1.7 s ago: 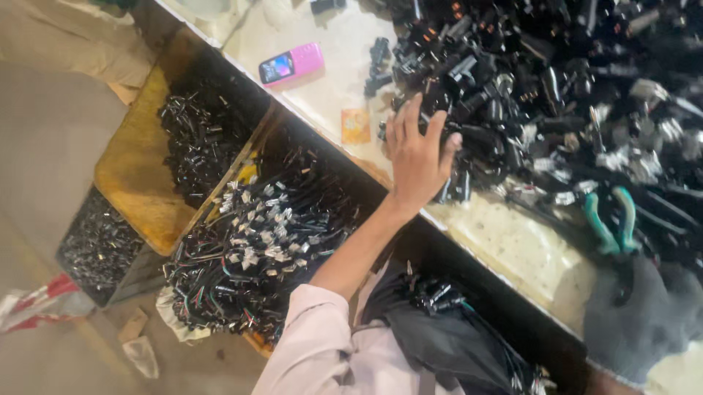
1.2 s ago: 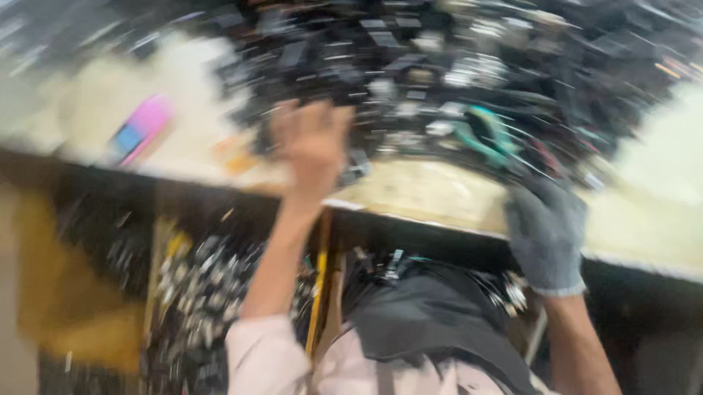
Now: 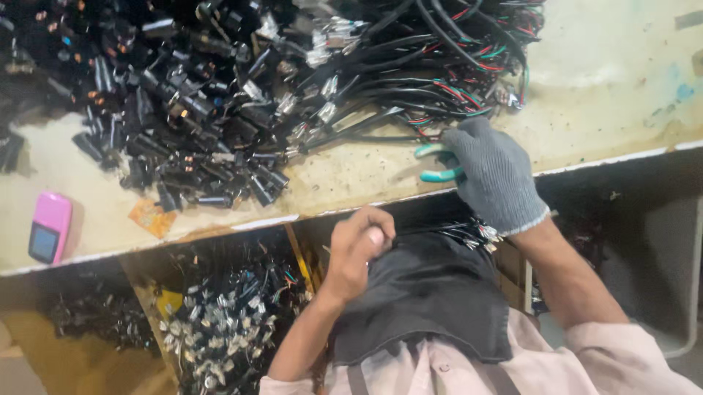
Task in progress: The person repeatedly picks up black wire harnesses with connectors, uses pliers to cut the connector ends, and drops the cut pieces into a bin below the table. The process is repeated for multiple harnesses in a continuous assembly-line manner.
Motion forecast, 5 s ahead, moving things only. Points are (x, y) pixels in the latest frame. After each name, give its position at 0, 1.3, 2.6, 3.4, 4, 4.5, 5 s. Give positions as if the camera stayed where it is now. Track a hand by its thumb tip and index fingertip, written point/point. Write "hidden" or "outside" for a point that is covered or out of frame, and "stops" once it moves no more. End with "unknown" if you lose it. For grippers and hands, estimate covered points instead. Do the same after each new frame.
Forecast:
teal-handled pliers: (448, 163) (491, 181) (448, 196) (432, 255) (480, 157) (438, 111) (443, 173)
black switch barrel: (373, 235) (387, 225) (391, 226) (394, 239) (394, 249) hidden hidden
black wire harness: (373, 138) (386, 151) (392, 157) (361, 185) (359, 194) (451, 227) hidden
left hand: (374, 235)/(387, 235) (395, 229)/(405, 209) (405, 223)/(414, 206) (409, 237)/(409, 222) (401, 262)/(397, 233) (379, 262)/(388, 237) (284, 176)/(277, 146)
right hand: (451, 166)/(440, 135) (450, 188)/(445, 155) (462, 190)/(458, 172) (420, 259)/(416, 241) (448, 188)/(452, 185) (461, 115)/(445, 95) (456, 181)/(460, 164)

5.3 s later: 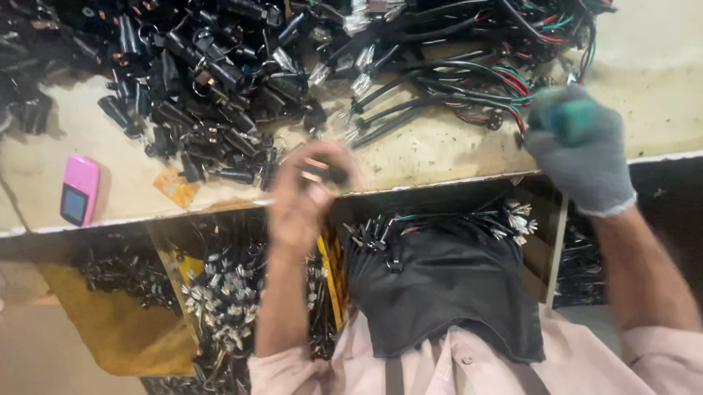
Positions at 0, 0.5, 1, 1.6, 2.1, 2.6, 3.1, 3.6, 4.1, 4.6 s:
teal-handled pliers: (566, 118) (476, 224) (591, 152) (458, 172) (437, 266) (450, 276) (551, 189) (412, 81) (448, 165) (440, 197)
black switch barrel: (325, 173) (421, 220) hidden hidden hidden hidden hidden hidden hidden hidden
black wire harness: (439, 102) (370, 179) (411, 155) hidden hidden hidden hidden hidden hidden hidden
black switch barrel: hidden hidden hidden (314, 221) (414, 222) (416, 222) (414, 237) hidden hidden hidden
black wire harness: hidden hidden hidden (440, 107) (419, 167) (422, 168) (420, 181) (468, 226) (448, 241) hidden
black wire harness: hidden hidden hidden hidden (408, 151) (408, 151) (408, 151) (408, 151) (414, 125) (409, 136)
left hand: (339, 178)/(341, 147) (429, 226)/(430, 201) (420, 250)/(440, 204) (354, 226)/(315, 200) (427, 227)/(432, 211) (431, 232)/(437, 218) (429, 241)/(426, 223) (467, 293)/(492, 260) (268, 120)/(276, 98) (330, 177)/(299, 155)
right hand: (512, 132)/(515, 119) (455, 213)/(459, 200) (522, 150)/(528, 140) (478, 180)/(472, 157) (452, 261)/(435, 236) (444, 247)/(434, 231) (479, 211)/(471, 187) (408, 90)/(398, 61) (465, 161)/(459, 146) (455, 183)/(439, 171)

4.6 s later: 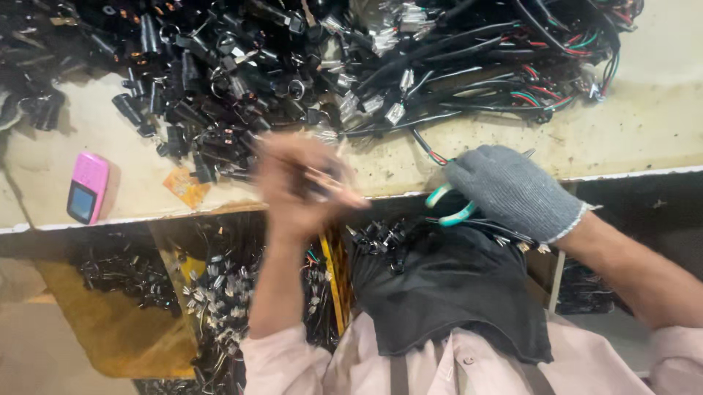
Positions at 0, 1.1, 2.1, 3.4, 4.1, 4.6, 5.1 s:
teal-handled pliers: (454, 204) (512, 142) (474, 159) (438, 79) (516, 188) (476, 151) (480, 206)
black switch barrel: (316, 184) (402, 238) hidden hidden hidden hidden hidden
black wire harness: (423, 143) (401, 175) hidden hidden hidden hidden hidden
black wire harness: hidden hidden (454, 110) (474, 226) hidden hidden hidden
black switch barrel: hidden hidden hidden hidden (287, 156) (390, 178) (434, 204)
black wire harness: hidden hidden hidden hidden (450, 144) (445, 121) (433, 128)
left hand: (352, 183)/(321, 160) (405, 227)/(423, 187) (363, 214)/(332, 191) (424, 270)/(454, 218) (314, 178)/(296, 157) (370, 208)/(351, 177) (429, 226)/(430, 198)
right hand: (469, 191)/(453, 178) (456, 148)/(471, 140) (487, 155)/(496, 141) (403, 93)/(413, 66) (520, 185)/(505, 155) (501, 171)/(497, 142) (445, 150)/(447, 126)

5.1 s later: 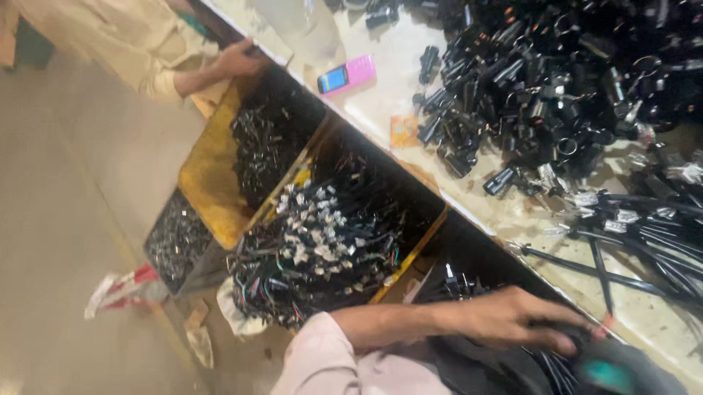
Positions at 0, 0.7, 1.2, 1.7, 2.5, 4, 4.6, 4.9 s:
teal-handled pliers: (606, 373) (656, 366) (631, 393) outside (547, 384) (537, 338) (646, 340) outside
black switch barrel: (549, 329) (563, 330) (561, 334) (630, 282) (613, 270) (613, 270) (613, 270) (619, 270)
black wire harness: (602, 276) (590, 281) (602, 285) outside outside stops
bundle of assembled harnesses: (483, 302) (483, 302) (483, 302) (483, 302) (533, 355) (518, 326) (596, 361) (596, 361)
left hand: (558, 341)/(573, 322) (575, 350)/(578, 344) (581, 356)/(583, 345) (642, 300)/(668, 274) (491, 387)/(500, 368) (534, 363)/(544, 366) (562, 256)/(589, 246) (632, 301)/(656, 285)
right hand: (617, 303)/(644, 288) (614, 321)/(632, 311) (606, 348)/(621, 342) outside outside/(570, 363) (548, 358)/(553, 330) (636, 338)/(669, 337) outside

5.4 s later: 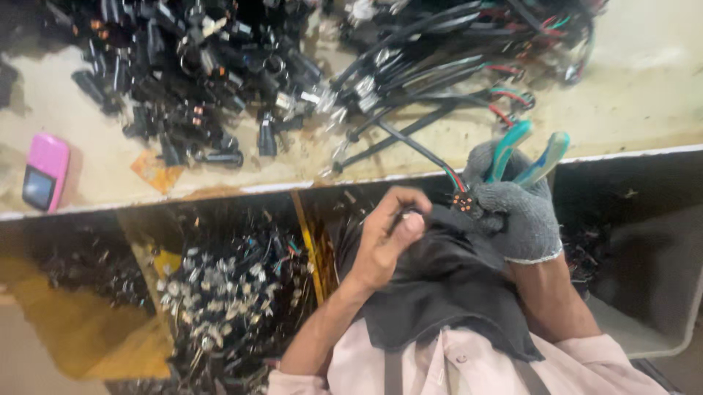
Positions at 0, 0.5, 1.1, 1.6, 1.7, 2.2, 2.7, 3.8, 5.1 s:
teal-handled pliers: (521, 167) (444, 283) (491, 251) (545, 166) (533, 143) (480, 113) (475, 154) (614, 210) (460, 252)
black switch barrel: (411, 214) (414, 221) (422, 230) (411, 233) (402, 228) hidden hidden hidden hidden
black wire harness: (420, 149) (404, 151) (404, 159) (404, 154) (397, 155) (444, 204) hidden hidden hidden
black switch barrel: (267, 138) (267, 138) (267, 138) (267, 138) (267, 138) (267, 138) (270, 142) (400, 230) hidden
black wire harness: (445, 99) (445, 99) (445, 99) (445, 99) (445, 99) (445, 99) (412, 110) (358, 181) hidden
left hand: (409, 217)/(419, 213) (429, 222)/(435, 206) (425, 224)/(440, 217) (416, 235)/(415, 224) (415, 239)/(416, 214) (388, 227)/(386, 200) (282, 146)/(253, 132) (416, 238)/(419, 217) (424, 220)/(433, 199)
right hand: (488, 195)/(482, 165) (440, 253)/(434, 235) (440, 236)/(444, 227) (499, 191)/(496, 193) (467, 163)/(469, 164) (492, 123)/(503, 93) (480, 157)/(490, 140) (470, 226)/(478, 224) (450, 244)/(446, 213)

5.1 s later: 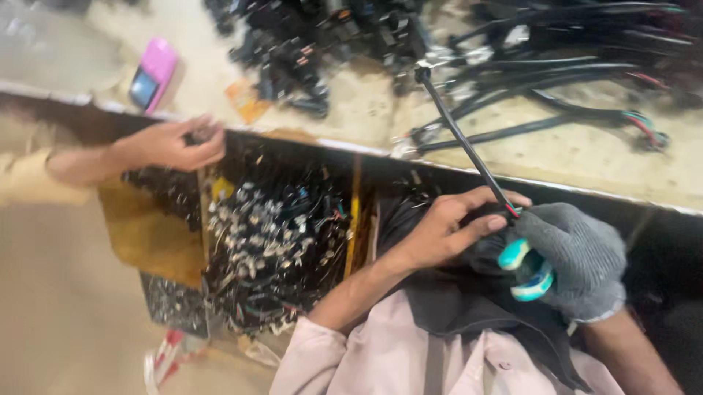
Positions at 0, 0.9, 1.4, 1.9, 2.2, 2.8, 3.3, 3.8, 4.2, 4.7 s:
teal-handled pliers: (526, 270) (658, 179) (614, 145) (502, 295) (561, 226) (653, 165) (589, 174) (542, 177) (607, 284) outside
black switch barrel: (492, 215) (431, 225) (431, 225) hidden hidden hidden hidden hidden hidden hidden
black wire harness: (464, 143) (499, 222) (505, 229) hidden hidden hidden hidden hidden hidden hidden
black switch barrel: hidden hidden (323, 117) (479, 227) (489, 215) (471, 234) hidden hidden hidden hidden
black wire harness: (571, 108) (571, 108) (559, 108) (501, 152) (475, 146) (476, 160) (519, 227) hidden hidden hidden
black switch barrel: hidden hidden hidden hidden hidden hidden hidden outside (475, 219) (481, 237)
black wire harness: (516, 132) (516, 132) (516, 132) (516, 132) (516, 132) (516, 132) (496, 156) (478, 131) (457, 171) (431, 172)
left hand: (498, 225)/(515, 207) (504, 263)/(544, 230) (332, 123)/(321, 101) (488, 232)/(495, 207) (494, 231)/(496, 201) (472, 247)/(478, 214) (436, 219)/(453, 193) (375, 90)/(367, 61) (485, 242)/(500, 211) (491, 249)/(502, 225)
right hand: (517, 259)/(525, 225) (575, 168)/(593, 162) (613, 169)/(649, 146) (503, 269)/(499, 256) (510, 214)/(524, 201) (561, 180)/(554, 183) (597, 202)/(609, 165) (559, 188)/(578, 171) (525, 230)/(536, 227) (551, 243)/(556, 246)

